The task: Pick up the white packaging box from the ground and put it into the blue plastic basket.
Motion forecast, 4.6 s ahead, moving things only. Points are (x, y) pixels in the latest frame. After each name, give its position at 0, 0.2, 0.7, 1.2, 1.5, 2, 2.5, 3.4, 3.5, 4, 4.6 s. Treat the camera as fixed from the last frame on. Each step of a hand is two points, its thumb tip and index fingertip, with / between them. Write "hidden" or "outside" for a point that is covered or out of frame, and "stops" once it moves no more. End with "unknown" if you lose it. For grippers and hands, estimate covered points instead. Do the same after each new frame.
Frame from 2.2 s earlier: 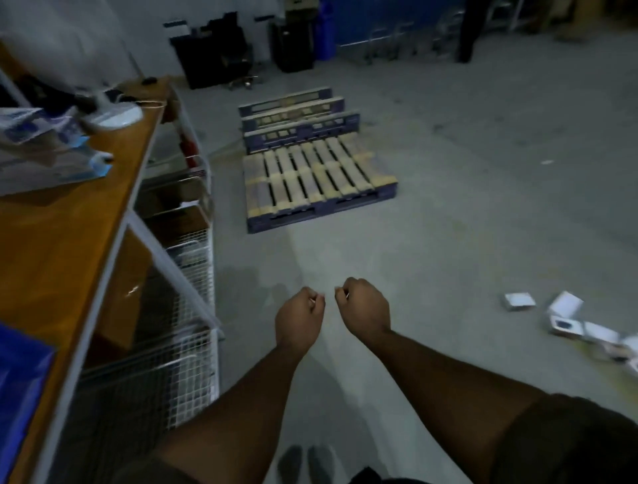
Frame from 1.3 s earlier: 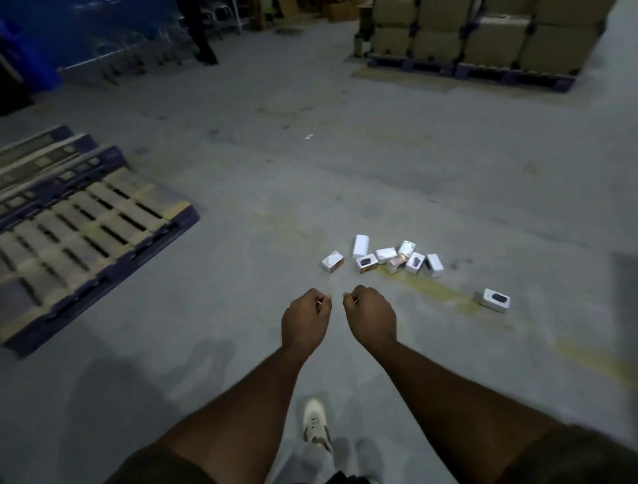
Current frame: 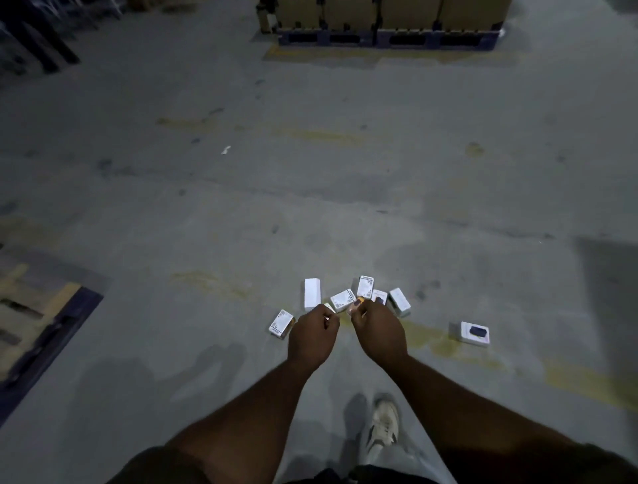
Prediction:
plain white box: (312, 293) (312, 293) (312, 293) (312, 293) (312, 293) (311, 289) (310, 274) (286, 247) (282, 252) (246, 366) outside
left hand: (336, 314)/(334, 322) (326, 292)/(325, 301) (306, 247)/(307, 252) (314, 256)/(312, 259) (322, 278)/(315, 279) (325, 290)/(303, 286) (319, 277)/(303, 280) (274, 244)/(279, 248) (268, 248)/(273, 252) (214, 390)/(225, 377) outside
right hand: (355, 305)/(359, 310) (351, 280)/(354, 286) (329, 234)/(331, 238) (327, 251)/(329, 252) (331, 269)/(332, 271) (326, 280)/(328, 283) (316, 273)/(321, 273) (282, 234)/(288, 231) (276, 234)/(283, 233) (219, 351)/(230, 347) outside

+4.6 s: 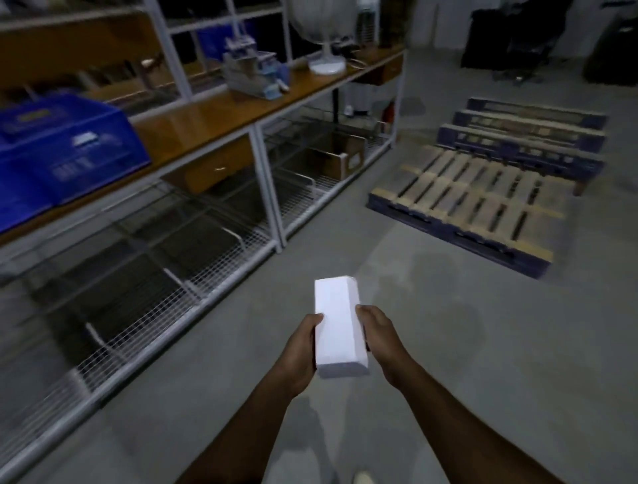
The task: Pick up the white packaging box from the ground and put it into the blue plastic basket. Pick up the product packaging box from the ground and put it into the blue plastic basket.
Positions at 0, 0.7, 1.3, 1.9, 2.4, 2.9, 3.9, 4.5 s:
plain white box: (340, 326) (181, 246) (74, 139) (36, 104) (47, 139) (28, 135) hidden hidden
left hand: (320, 314)/(328, 314) (185, 249)/(171, 254) (72, 178)/(77, 179) (37, 123)/(30, 119) (26, 132)/(13, 131) outside/(2, 129) (14, 330)/(28, 329) (141, 446)/(148, 436)
right hand: (355, 306)/(349, 311) (193, 248)/(200, 241) (81, 148)/(97, 138) (42, 106)/(58, 106) (43, 130)/(49, 136) (29, 122)/(38, 128) (22, 310)/(38, 311) (128, 422)/(140, 417)

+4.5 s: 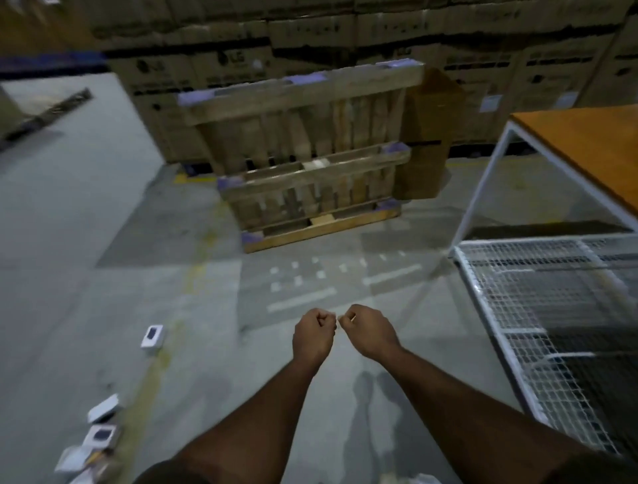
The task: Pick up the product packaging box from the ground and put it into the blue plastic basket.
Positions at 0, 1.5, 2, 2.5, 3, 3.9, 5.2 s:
left hand: (330, 316)/(334, 323) outside outside outside outside outside outside
right hand: (343, 313)/(346, 323) outside outside outside outside outside outside

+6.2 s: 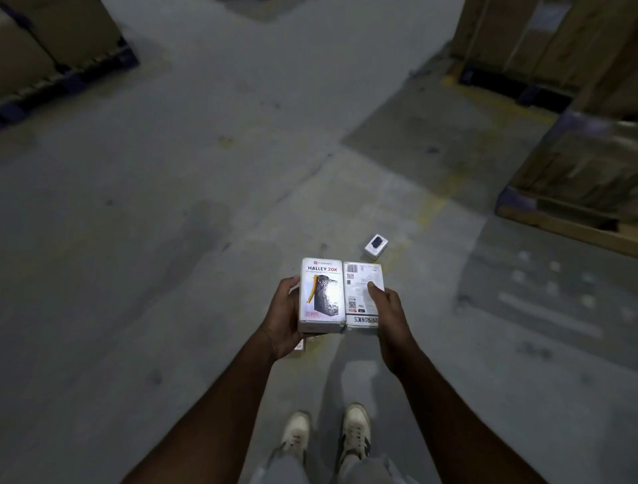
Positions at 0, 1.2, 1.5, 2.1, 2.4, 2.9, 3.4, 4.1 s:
white Halley power bank box: (322, 294) outside outside hidden hidden hidden hidden hidden
white Portronics product box: (364, 295) outside outside hidden hidden hidden hidden hidden
left hand: (300, 279)/(328, 285) outside outside unknown
right hand: (369, 285)/(368, 287) outside outside unknown

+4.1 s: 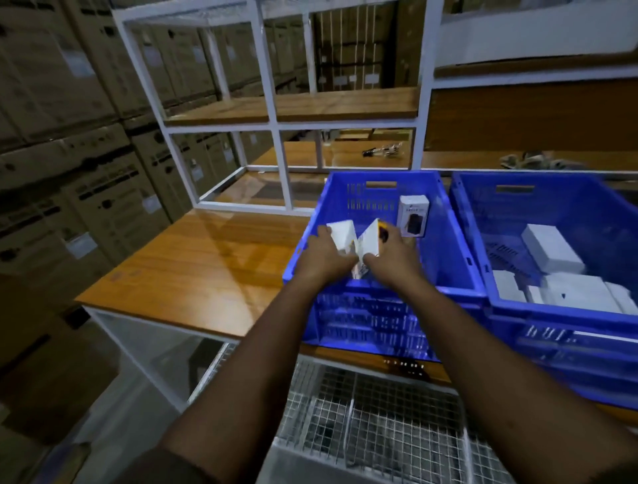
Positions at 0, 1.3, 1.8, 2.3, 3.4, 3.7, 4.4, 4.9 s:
left hand: (359, 257)/(327, 235) (335, 247)/(335, 248) (297, 271)/(293, 284) outside unknown
right hand: (360, 256)/(384, 230) (350, 249)/(361, 262) (318, 288)/(319, 288) outside unknown

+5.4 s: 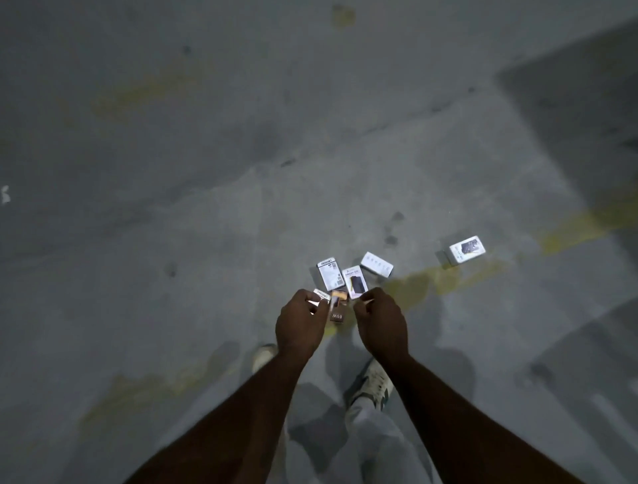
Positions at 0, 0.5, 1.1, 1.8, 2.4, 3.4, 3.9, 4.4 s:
brown and white 65W product box: (338, 305) (338, 305) (342, 305) (295, 299) (302, 304) (397, 261) (521, 228) outside
white Portronics product box: (319, 300) (319, 300) (319, 300) (319, 300) (325, 301) (456, 262) (630, 282) outside
left hand: (325, 298)/(321, 302) (319, 301)/(319, 302) (326, 297)/(321, 296) (293, 285)/(303, 290) (299, 289)/(310, 294) (403, 257)/(418, 260) (596, 212)/(497, 211) outside
right hand: (358, 299)/(362, 297) (336, 300)/(347, 303) (334, 305)/(349, 309) (326, 307)/(328, 307) (319, 306)/(337, 300) (483, 259)/(483, 254) outside outside

